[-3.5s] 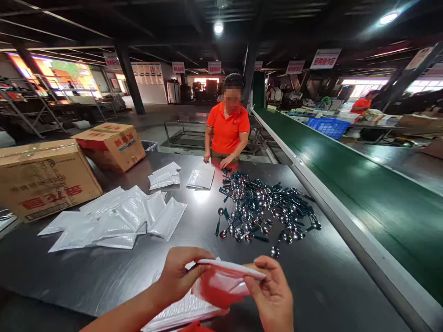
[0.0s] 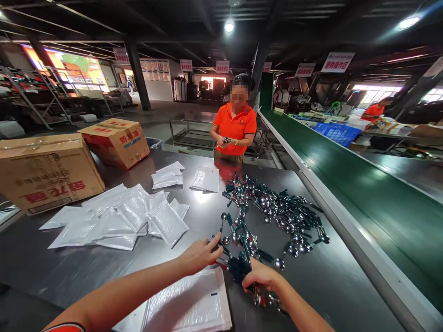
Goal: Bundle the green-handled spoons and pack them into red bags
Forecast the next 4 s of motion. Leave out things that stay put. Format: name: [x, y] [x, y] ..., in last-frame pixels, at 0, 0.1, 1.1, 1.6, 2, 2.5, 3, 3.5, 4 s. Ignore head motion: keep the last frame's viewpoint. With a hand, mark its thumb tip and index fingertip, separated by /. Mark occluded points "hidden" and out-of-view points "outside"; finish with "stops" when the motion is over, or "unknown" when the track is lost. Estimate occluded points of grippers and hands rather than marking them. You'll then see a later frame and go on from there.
bunch of green-handled spoons: [248, 275] [249, 278] [245, 282] [235, 276] [238, 270] [249, 270] [243, 271] [238, 276] [240, 278]
left hand: [212, 258]/[221, 250] [216, 270]/[221, 252] [214, 274]/[217, 262] [210, 279]/[202, 286] [210, 296]/[217, 299] [212, 261]/[210, 264] [236, 272]/[236, 286] [235, 273]/[238, 292] [239, 289]/[236, 283]
right hand: [244, 286]/[235, 268] [243, 288]/[236, 271] [241, 299]/[238, 279] [241, 295]/[237, 274] [242, 281]/[240, 267] [254, 246]/[250, 245] [257, 246]/[254, 245] [255, 251]/[254, 244] [244, 254]/[247, 248]

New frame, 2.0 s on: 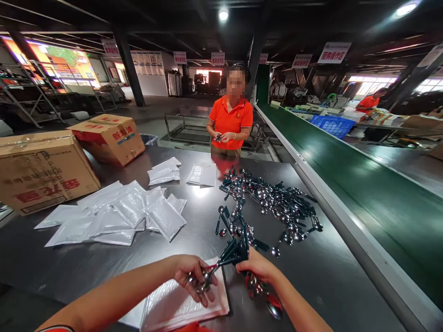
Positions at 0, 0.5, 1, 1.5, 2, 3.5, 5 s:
bunch of green-handled spoons: [235, 258] [246, 258] [240, 259] [235, 264] [236, 265] [241, 252] [236, 262]
left hand: [208, 284]/[215, 286] [210, 251]/[208, 254] [233, 261]/[233, 273] [232, 261]/[234, 279] [235, 276]/[233, 271] [232, 271]/[241, 266] [222, 262]/[237, 273]
right hand: [238, 268]/[237, 256] [250, 235]/[246, 235] [253, 235]/[250, 234] [251, 239]/[249, 234] [240, 243]/[243, 238] [246, 239]/[248, 242] [243, 243]/[255, 233]

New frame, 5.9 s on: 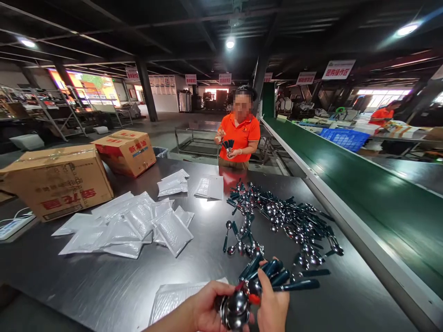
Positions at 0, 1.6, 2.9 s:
bunch of green-handled spoons: [251, 286] [249, 289] [244, 270]
left hand: [235, 288]/[251, 304] [241, 285]/[251, 307] [236, 273]/[245, 275]
right hand: [261, 266]/[267, 260] [281, 265]/[267, 265] [242, 268]/[248, 259]

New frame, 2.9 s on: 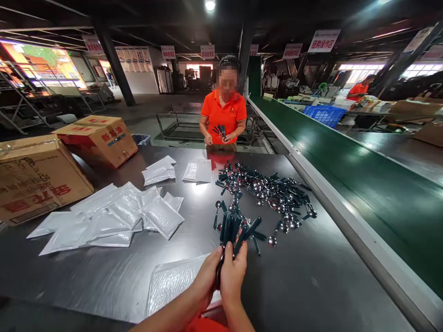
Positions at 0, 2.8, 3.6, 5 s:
bunch of green-handled spoons: [232, 242] [220, 255] [214, 260] [213, 268]
left hand: [224, 246]/[233, 246] [212, 251]/[214, 268] [205, 252]/[208, 267] [205, 255]/[212, 271]
right hand: [229, 241]/[235, 232] [223, 259]/[235, 236] [238, 259]/[231, 250] [224, 258]/[222, 257]

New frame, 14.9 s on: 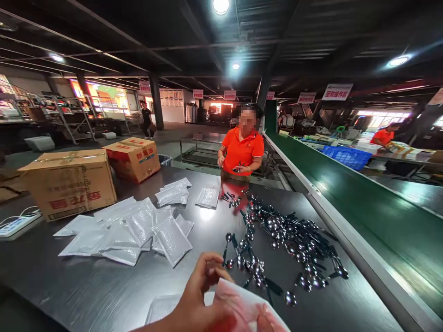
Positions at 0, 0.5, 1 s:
white bubble mailer bag: [244, 312] [212, 278] [175, 221]
left hand: [233, 321]/[224, 271] [208, 282]/[211, 274] unknown

